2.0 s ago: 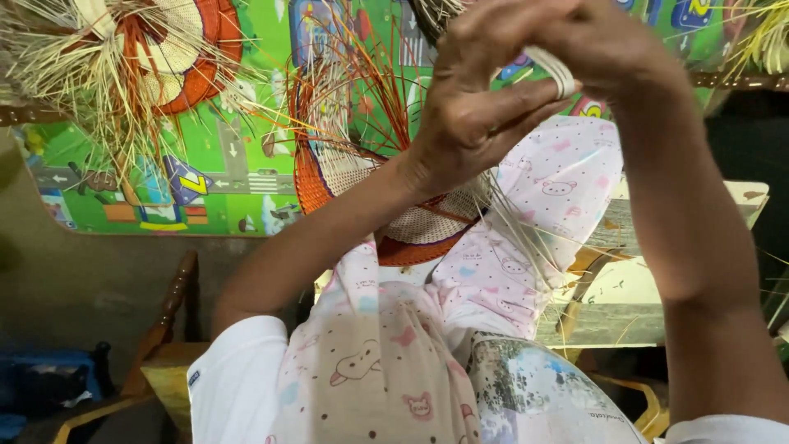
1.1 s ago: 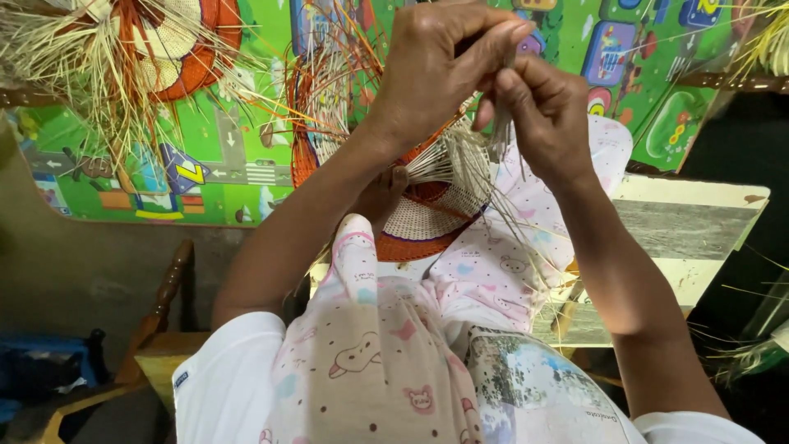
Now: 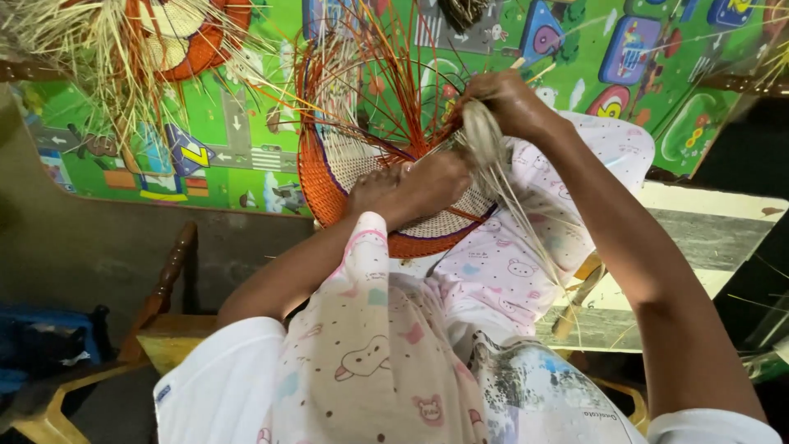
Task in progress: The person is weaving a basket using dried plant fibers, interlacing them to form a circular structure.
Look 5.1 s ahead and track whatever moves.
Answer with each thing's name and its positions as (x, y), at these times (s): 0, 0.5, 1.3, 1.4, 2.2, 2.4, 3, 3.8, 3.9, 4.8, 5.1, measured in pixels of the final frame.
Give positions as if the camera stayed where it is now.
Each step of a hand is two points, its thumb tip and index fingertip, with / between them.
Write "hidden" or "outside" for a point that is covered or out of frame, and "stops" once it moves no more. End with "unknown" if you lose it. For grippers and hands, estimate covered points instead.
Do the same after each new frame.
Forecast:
orange and cream woven basket in progress: (399, 173) (402, 168) (401, 168) (402, 168) (397, 166) (397, 167) (396, 155) (405, 163) (407, 170) (415, 185) (415, 186)
bunch of cream plant fibers: (486, 138) (480, 159) (520, 155) (486, 121) (404, 64) (410, 63) (418, 55) (420, 58) (424, 60) (447, 65) (439, 70)
left hand: (457, 172)/(465, 167) (458, 132)/(461, 124) (457, 121)/(469, 112) (440, 107)/(453, 95) outside outside (380, 14)/(389, 35) outside outside (467, 102)/(459, 107) (464, 103)/(453, 114)
right hand: (466, 109)/(461, 110) (496, 128)/(501, 115) (485, 129)/(477, 119) (475, 134)/(465, 129) (475, 138)/(467, 126) (471, 139)/(466, 132) (474, 130)/(472, 129) (527, 110)/(525, 97) (527, 122)/(524, 109) (505, 149)/(500, 140) (503, 148)/(499, 140)

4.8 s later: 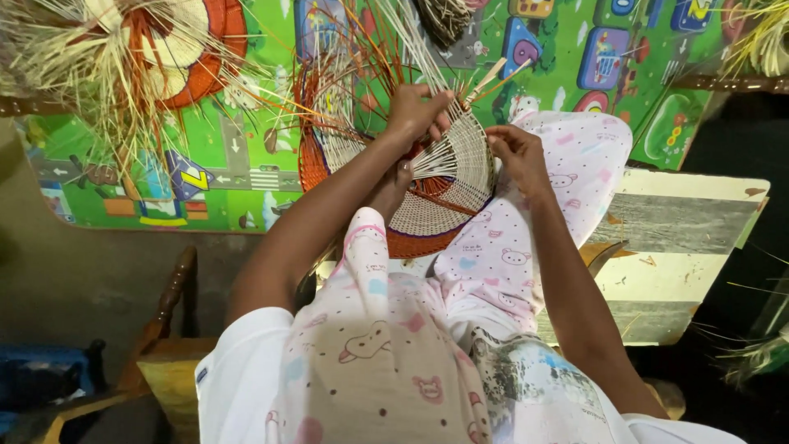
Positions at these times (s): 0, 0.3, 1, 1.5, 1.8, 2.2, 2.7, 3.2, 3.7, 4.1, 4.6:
bunch of cream plant fibers: (427, 64) (418, 69) (427, 61) (397, 67) (397, 66) (405, 67) (406, 74) (413, 82) (409, 79) (417, 80) (423, 73)
left hand: (447, 97)/(441, 104) (444, 97)/(435, 109) (457, 95)/(452, 98) (436, 89)/(438, 103) (438, 89)/(438, 106) (441, 96)/(442, 115) (439, 99)/(440, 112) (426, 132)/(425, 132) (437, 126)/(424, 120) (445, 131)/(435, 125) (459, 87)/(460, 101)
right hand: (487, 139)/(482, 131) (485, 138)/(481, 130) (483, 139)/(481, 126) (472, 120)/(470, 109) (477, 109)/(473, 103) (460, 128)/(450, 114) (463, 126)/(460, 122) (466, 130)/(453, 124) (468, 127)/(460, 121) (463, 125)/(458, 119) (465, 110)/(463, 99)

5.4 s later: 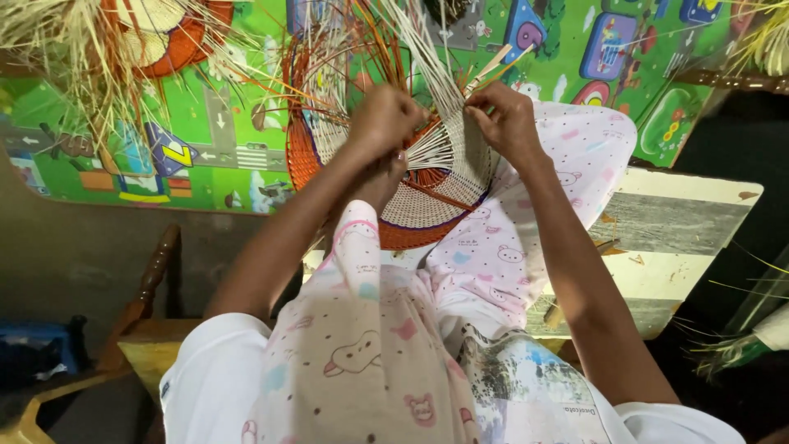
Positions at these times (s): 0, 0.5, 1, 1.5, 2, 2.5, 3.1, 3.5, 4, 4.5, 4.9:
orange and cream woven basket in progress: (390, 155) (389, 159) (387, 167) (399, 169) (394, 168) (392, 178) (393, 172) stops
bunch of cream plant fibers: (436, 72) (436, 72) (436, 72) (436, 72) (436, 72) (436, 72) (448, 89) (451, 93) (443, 119) (488, 101) (489, 106)
left hand: (418, 112)/(406, 137) (396, 126)/(394, 135) (415, 142)/(408, 160) (413, 150)/(411, 150) (357, 182)/(347, 183) (388, 191)/(377, 188) (441, 131)/(444, 115) (449, 134)/(443, 136) (448, 178)/(448, 173) (468, 126)/(468, 120) (471, 130)/(470, 125)
right hand: (472, 108)/(469, 108) (505, 89)/(499, 85) (487, 124)/(482, 114) (489, 126)/(485, 125) (482, 131)/(479, 129) (489, 133)/(487, 113) (491, 130)/(487, 132) (488, 149)/(475, 130) (461, 161)/(454, 147) (495, 135)/(491, 146) (498, 154)/(499, 166)

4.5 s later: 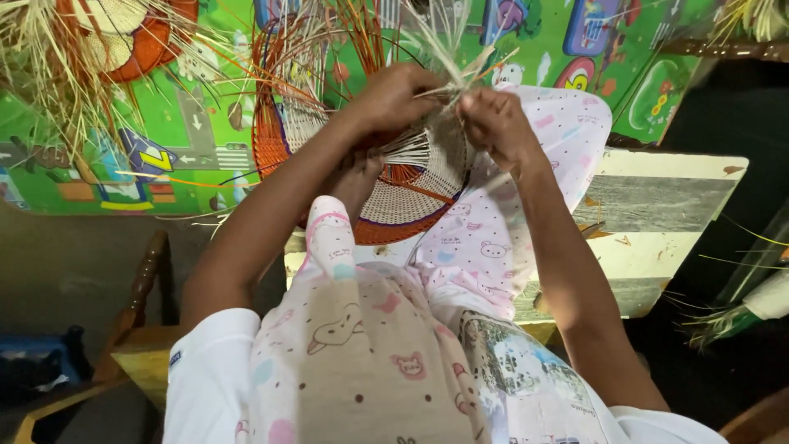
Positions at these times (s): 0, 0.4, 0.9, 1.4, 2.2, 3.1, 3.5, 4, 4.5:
bunch of cream plant fibers: (456, 80) (457, 85) (447, 113) (482, 128) (478, 208) (469, 180) (468, 174) (462, 163) (459, 167)
left hand: (436, 105)/(436, 100) (438, 109)/(438, 104) (369, 20)/(385, 23) (446, 111)/(445, 109) (448, 87)/(445, 85) (441, 96)/(444, 83) (448, 97)/(453, 93) (449, 76)/(444, 76) (444, 76)/(445, 70)
right hand: (460, 111)/(458, 123) (465, 131)/(468, 145) (484, 177)/(476, 182) (491, 143)/(483, 151) (600, 376)/(597, 374) (459, 101)/(458, 106) (454, 99)/(462, 114) (468, 92)/(463, 91) (460, 107)/(461, 104)

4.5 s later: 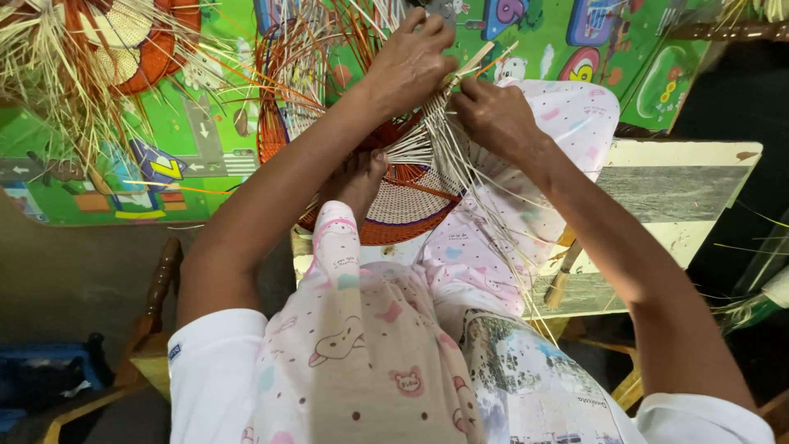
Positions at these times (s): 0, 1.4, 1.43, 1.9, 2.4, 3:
orange and cream woven basket in progress: (366, 150) (368, 150) (368, 150) (375, 149) (382, 146) (392, 140)
bunch of cream plant fibers: (459, 166) (464, 168) (465, 168) (486, 200) (509, 230) (511, 232)
left hand: (441, 74)/(442, 68) (450, 91)/(452, 90) (456, 93)/(461, 94) (461, 137)/(478, 100) (487, 224)/(503, 175) (525, 89)/(537, 70)
right hand: (459, 105)/(460, 102) (483, 68)/(493, 84) (474, 81)/(487, 101) (545, 281)/(562, 297) (780, 168)/(767, 162) (519, 102)/(497, 124)

